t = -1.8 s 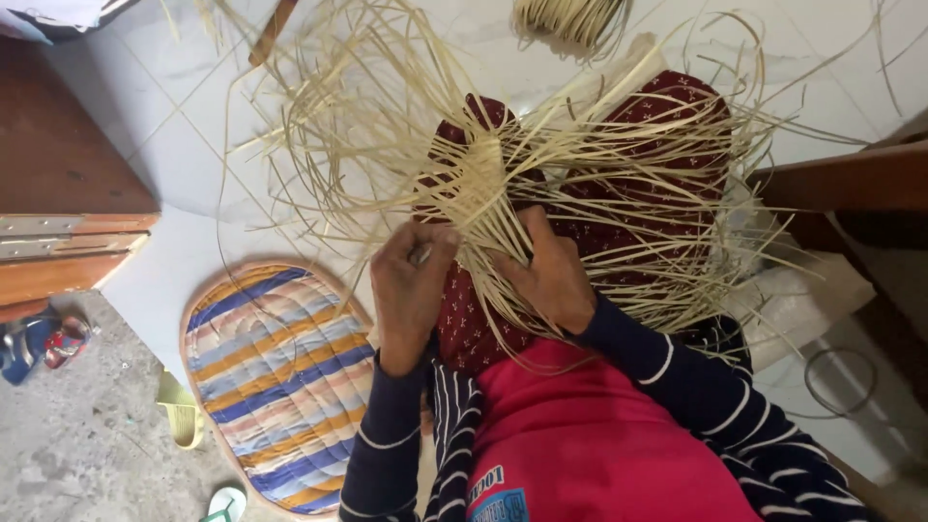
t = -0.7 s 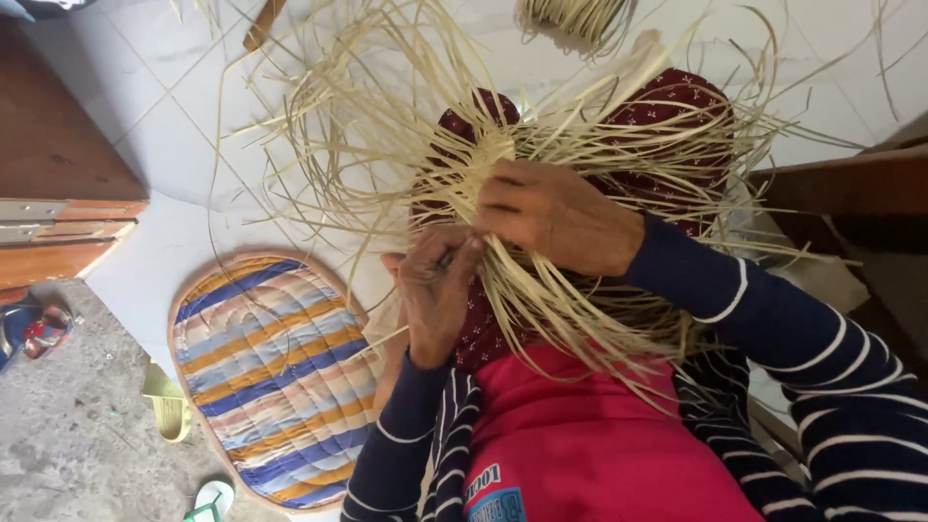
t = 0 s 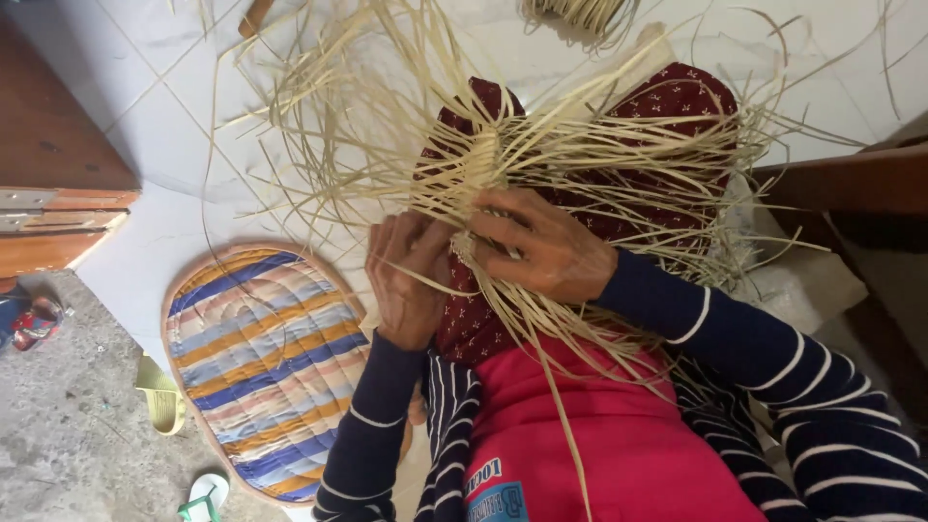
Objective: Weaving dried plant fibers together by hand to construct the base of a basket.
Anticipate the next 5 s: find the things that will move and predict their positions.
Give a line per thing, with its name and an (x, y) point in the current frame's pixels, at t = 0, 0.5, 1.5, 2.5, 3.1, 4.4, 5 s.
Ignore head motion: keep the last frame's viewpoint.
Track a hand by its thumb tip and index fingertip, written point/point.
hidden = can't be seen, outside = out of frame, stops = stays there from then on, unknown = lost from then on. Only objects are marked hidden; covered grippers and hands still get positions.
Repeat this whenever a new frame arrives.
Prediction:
left hand: (434, 222)/(457, 229) (468, 235)/(466, 238) (453, 235)/(432, 225) (456, 244)/(450, 242) (454, 237)/(461, 241) (462, 240)/(458, 233) (461, 243)/(461, 244)
right hand: (476, 247)/(482, 251) (491, 242)/(483, 245) (484, 250)/(465, 253) (451, 226)/(453, 231) (469, 227)/(455, 222) (473, 241)/(483, 247) (461, 235)/(453, 227)

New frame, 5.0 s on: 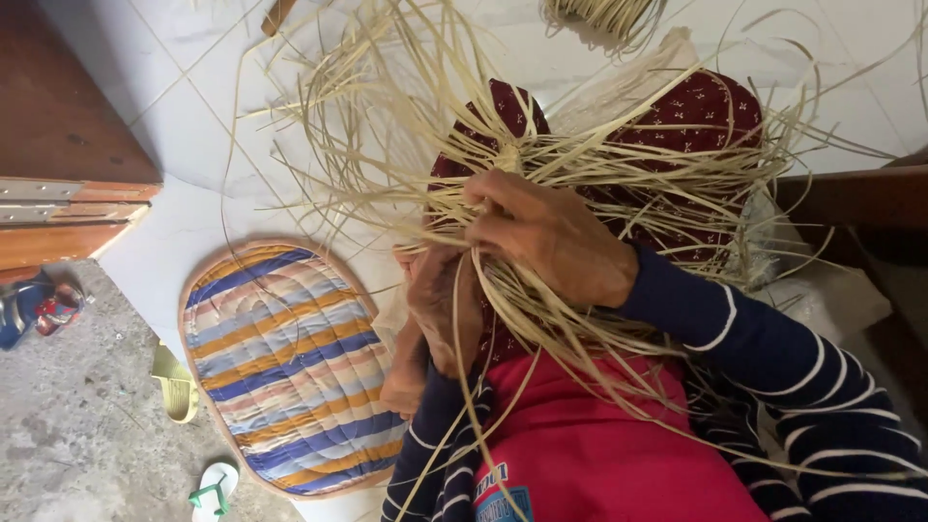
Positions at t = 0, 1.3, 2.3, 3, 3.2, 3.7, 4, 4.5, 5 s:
partly woven straw basket base: (493, 174) (499, 180) (508, 182) (501, 185) (491, 191) (486, 197) (487, 192) (497, 195) (493, 198)
left hand: (475, 249)/(475, 249) (492, 237)/(485, 236) (489, 229)/(492, 230) (493, 238)/(489, 234) (474, 228)/(476, 232) (478, 233)/(480, 237) (488, 235)/(493, 240) (497, 239)/(489, 248) (478, 224)/(470, 222)
right hand: (476, 241)/(469, 233) (507, 250)/(500, 237) (517, 237)/(500, 222) (505, 230)/(497, 226) (516, 247)/(486, 241) (507, 232)/(483, 234) (500, 208)/(478, 228) (533, 240)/(519, 228) (496, 277)/(487, 259)

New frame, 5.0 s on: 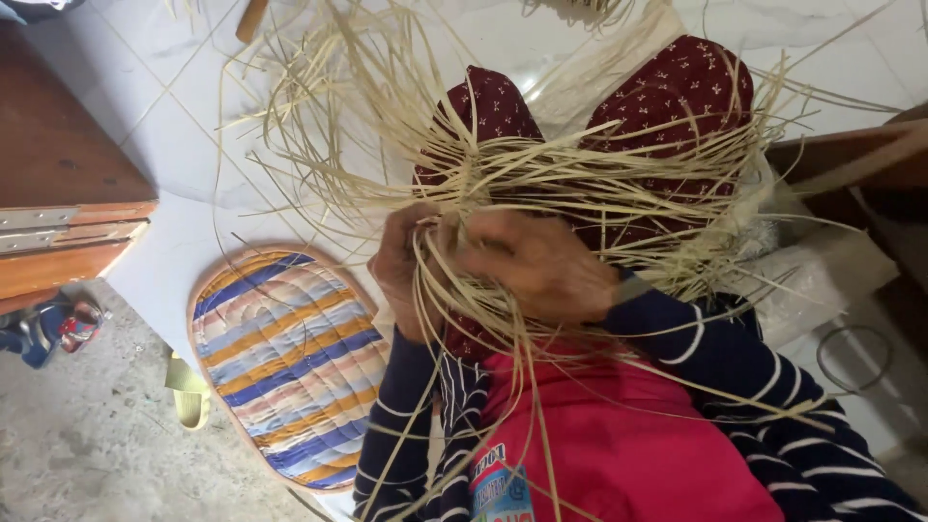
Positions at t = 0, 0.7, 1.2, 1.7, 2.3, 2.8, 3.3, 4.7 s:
partly woven straw basket base: (464, 191) (446, 190) (437, 154) (465, 158) (456, 143) (494, 106) (475, 154) (503, 170)
left hand: (452, 219)/(445, 217) (316, 217)/(349, 210) (375, 163)/(407, 201) (452, 174)/(454, 154) (476, 172)/(450, 166) (489, 167)/(487, 175) (503, 185)/(500, 179) (510, 221)/(486, 225)
right hand: (473, 271)/(462, 254) (505, 305)/(465, 293) (740, 305)/(692, 312) (612, 272)/(559, 251) (485, 164)/(461, 158) (272, 240)/(178, 194) (482, 156)/(495, 158) (502, 252)/(531, 208)

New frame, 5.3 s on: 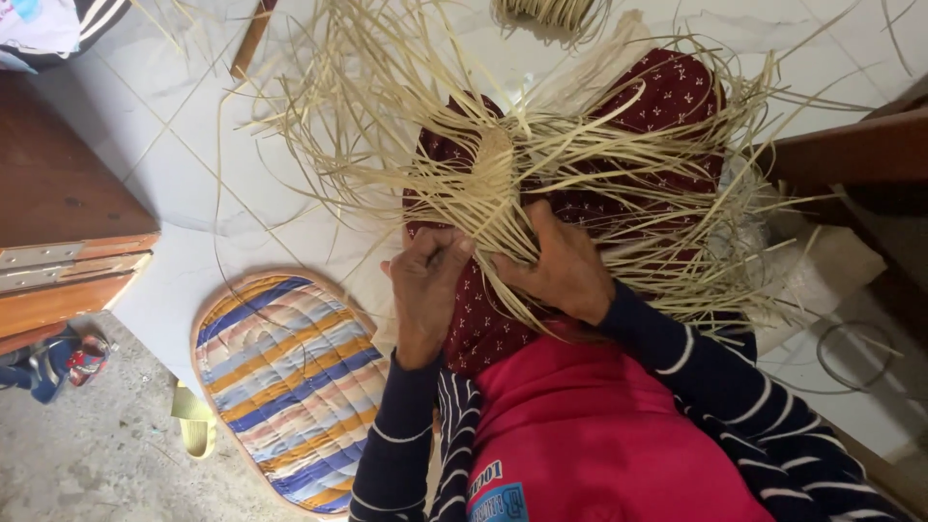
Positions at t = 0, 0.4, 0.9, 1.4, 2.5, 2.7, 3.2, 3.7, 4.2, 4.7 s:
left hand: (468, 237)/(470, 243) (472, 240)/(476, 249) (480, 238)/(486, 242) (465, 234)/(477, 222) (479, 244)/(470, 233) (480, 246)/(480, 240) (491, 246)/(487, 248) (485, 240)/(476, 243) (489, 244)/(478, 226) (478, 237)/(459, 233)
right hand: (497, 261)/(518, 222) (543, 213)/(522, 200) (490, 245)/(491, 239) (499, 253)/(499, 249) (473, 242)/(480, 240) (469, 245)/(475, 229) (480, 232)/(472, 226) (499, 253)/(482, 244) (508, 257)/(488, 243) (507, 265)/(498, 250)

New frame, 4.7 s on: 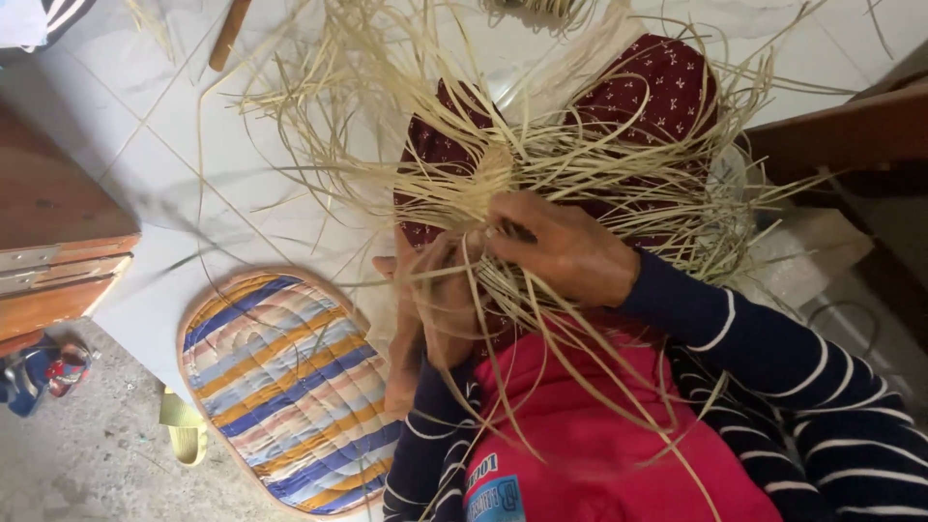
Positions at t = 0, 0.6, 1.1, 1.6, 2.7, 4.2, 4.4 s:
partly woven straw basket base: (490, 174) (484, 170) (491, 184) (485, 172) (493, 183) (485, 161) (474, 141)
left hand: (466, 228)/(447, 224) (493, 239)/(484, 236) (486, 240)/(483, 237) (496, 243)/(488, 236) (477, 232)/(472, 212) (461, 165)/(466, 165) (468, 166)/(467, 171)
right hand: (496, 255)/(487, 241) (505, 228)/(475, 213) (508, 257)/(496, 229) (503, 221)/(493, 203) (518, 262)/(470, 258) (561, 235)/(521, 215) (494, 178)/(461, 155)

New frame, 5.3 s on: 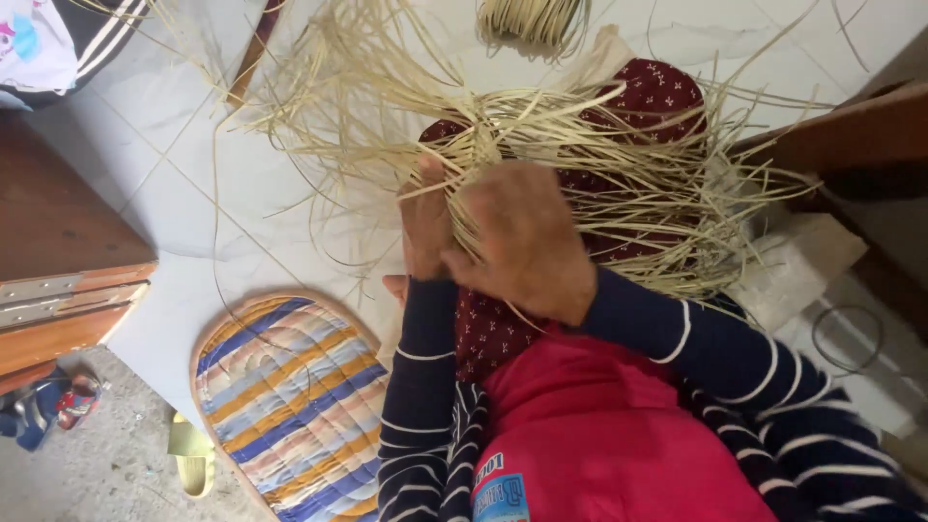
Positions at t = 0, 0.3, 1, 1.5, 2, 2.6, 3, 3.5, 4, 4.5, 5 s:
partly woven straw basket base: (474, 157) (484, 166) (484, 174) (481, 166) (476, 152) (479, 162) (482, 157) (478, 153) (481, 150) (478, 157) (480, 158)
left hand: (421, 155)/(449, 170) (397, 172)/(417, 190) (460, 219)/(452, 227) (457, 214)/(458, 221) (468, 214)/(472, 220) (445, 213)/(462, 210) (463, 218)/(458, 198) (471, 223)/(469, 223) (473, 228)/(466, 216) (460, 218)/(456, 211) (465, 222)/(474, 223)
right hand: (420, 253)/(442, 203) (475, 240)/(504, 192) (489, 242)/(513, 204) (494, 240)/(510, 215) (485, 190)/(462, 197) (477, 227)/(477, 227) (481, 219)/(484, 222) (465, 216)/(466, 214) (456, 201)/(460, 203) (474, 216)/(472, 221) (491, 204)/(471, 216)

